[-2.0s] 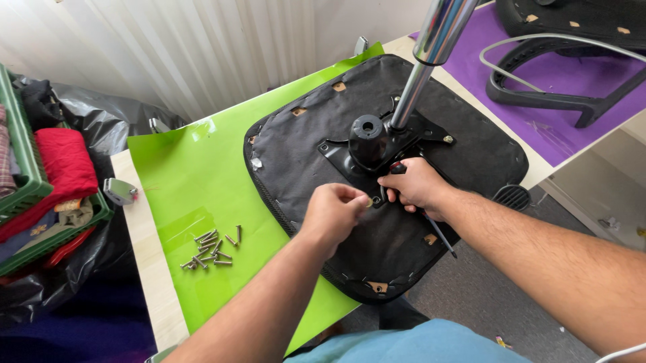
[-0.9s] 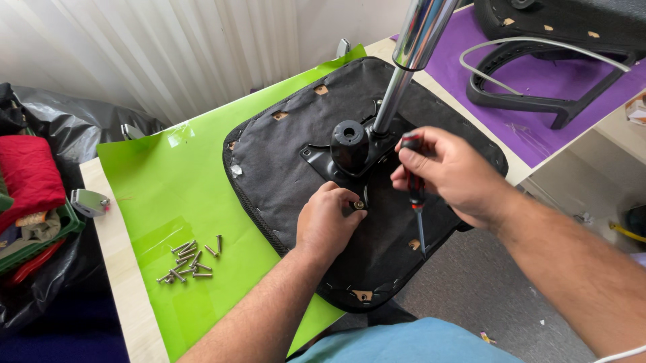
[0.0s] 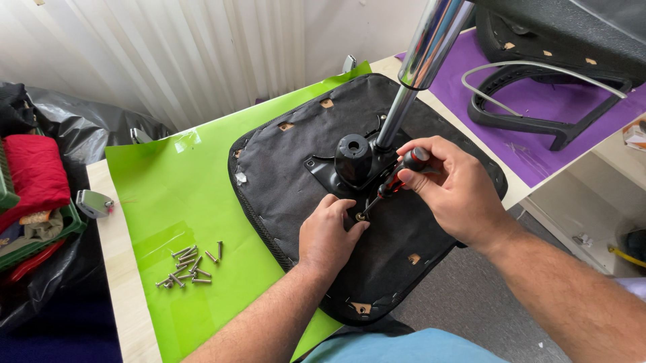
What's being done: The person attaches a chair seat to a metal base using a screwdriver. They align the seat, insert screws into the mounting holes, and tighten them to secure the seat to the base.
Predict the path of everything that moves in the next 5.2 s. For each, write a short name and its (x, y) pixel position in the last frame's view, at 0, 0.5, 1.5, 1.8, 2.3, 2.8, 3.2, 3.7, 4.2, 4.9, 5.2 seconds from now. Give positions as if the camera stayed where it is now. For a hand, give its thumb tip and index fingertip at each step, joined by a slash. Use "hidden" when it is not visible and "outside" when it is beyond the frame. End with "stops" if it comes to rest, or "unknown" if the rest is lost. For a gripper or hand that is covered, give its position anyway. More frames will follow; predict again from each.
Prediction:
left hand: (365, 226)/(353, 204) (366, 226)/(353, 211) (365, 227)/(353, 211) (364, 229)/(352, 212) (321, 216)/(319, 213) stops
right hand: (401, 175)/(399, 158) (391, 184)/(399, 152) (385, 186)/(380, 162) (373, 184)/(379, 151) (381, 176)/(376, 142) (389, 165)/(394, 137) (393, 171)/(387, 139) (379, 177)/(380, 152) (387, 171)/(385, 142) (378, 176)/(383, 150) (382, 172)/(381, 143)

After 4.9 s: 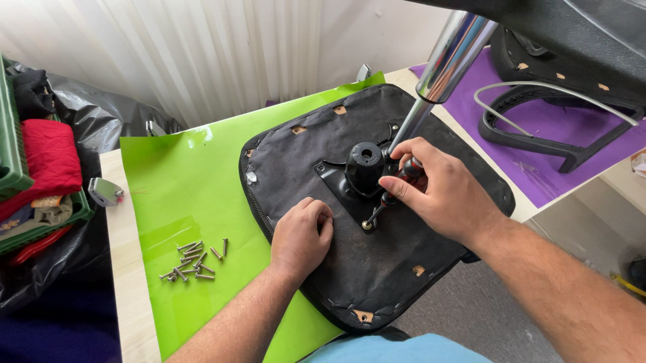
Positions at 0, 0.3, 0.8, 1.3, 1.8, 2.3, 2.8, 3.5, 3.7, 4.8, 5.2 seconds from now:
right hand: (390, 185)/(396, 159) (394, 181)/(394, 152) (390, 186)/(390, 155) (396, 182)/(397, 156) (396, 183)/(397, 160) (397, 183)/(393, 158) (394, 186)/(403, 153) (407, 167)/(411, 142) (408, 164)/(409, 140) (401, 165)/(407, 138) (408, 161)/(409, 140)

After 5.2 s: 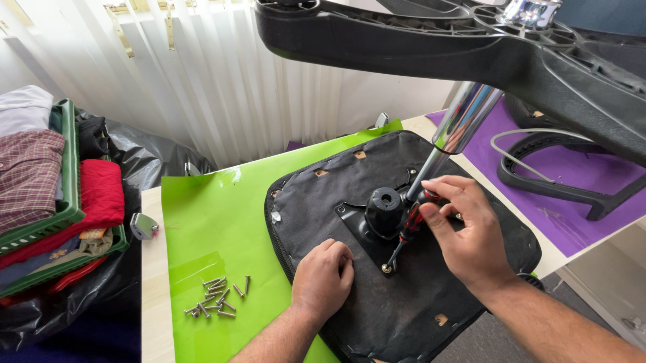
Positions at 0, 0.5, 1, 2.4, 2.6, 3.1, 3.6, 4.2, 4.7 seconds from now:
red and black screwdriver: (410, 227) (411, 228) (412, 232) (405, 233) (405, 236) (411, 244) (422, 252) (405, 244) (404, 238)
left hand: (348, 261)/(346, 261) (348, 261)/(346, 262) (348, 261)/(346, 261) (347, 263)/(345, 261) (348, 263)/(345, 261) (353, 262)/(352, 242) stops
right hand: (423, 206)/(424, 185) (426, 208)/(421, 186) (416, 217)/(418, 190) (422, 212)/(412, 191) (419, 220)/(414, 198) (422, 225)/(419, 204) (427, 235)/(423, 213) (416, 221)/(407, 205) (395, 208)/(400, 205)

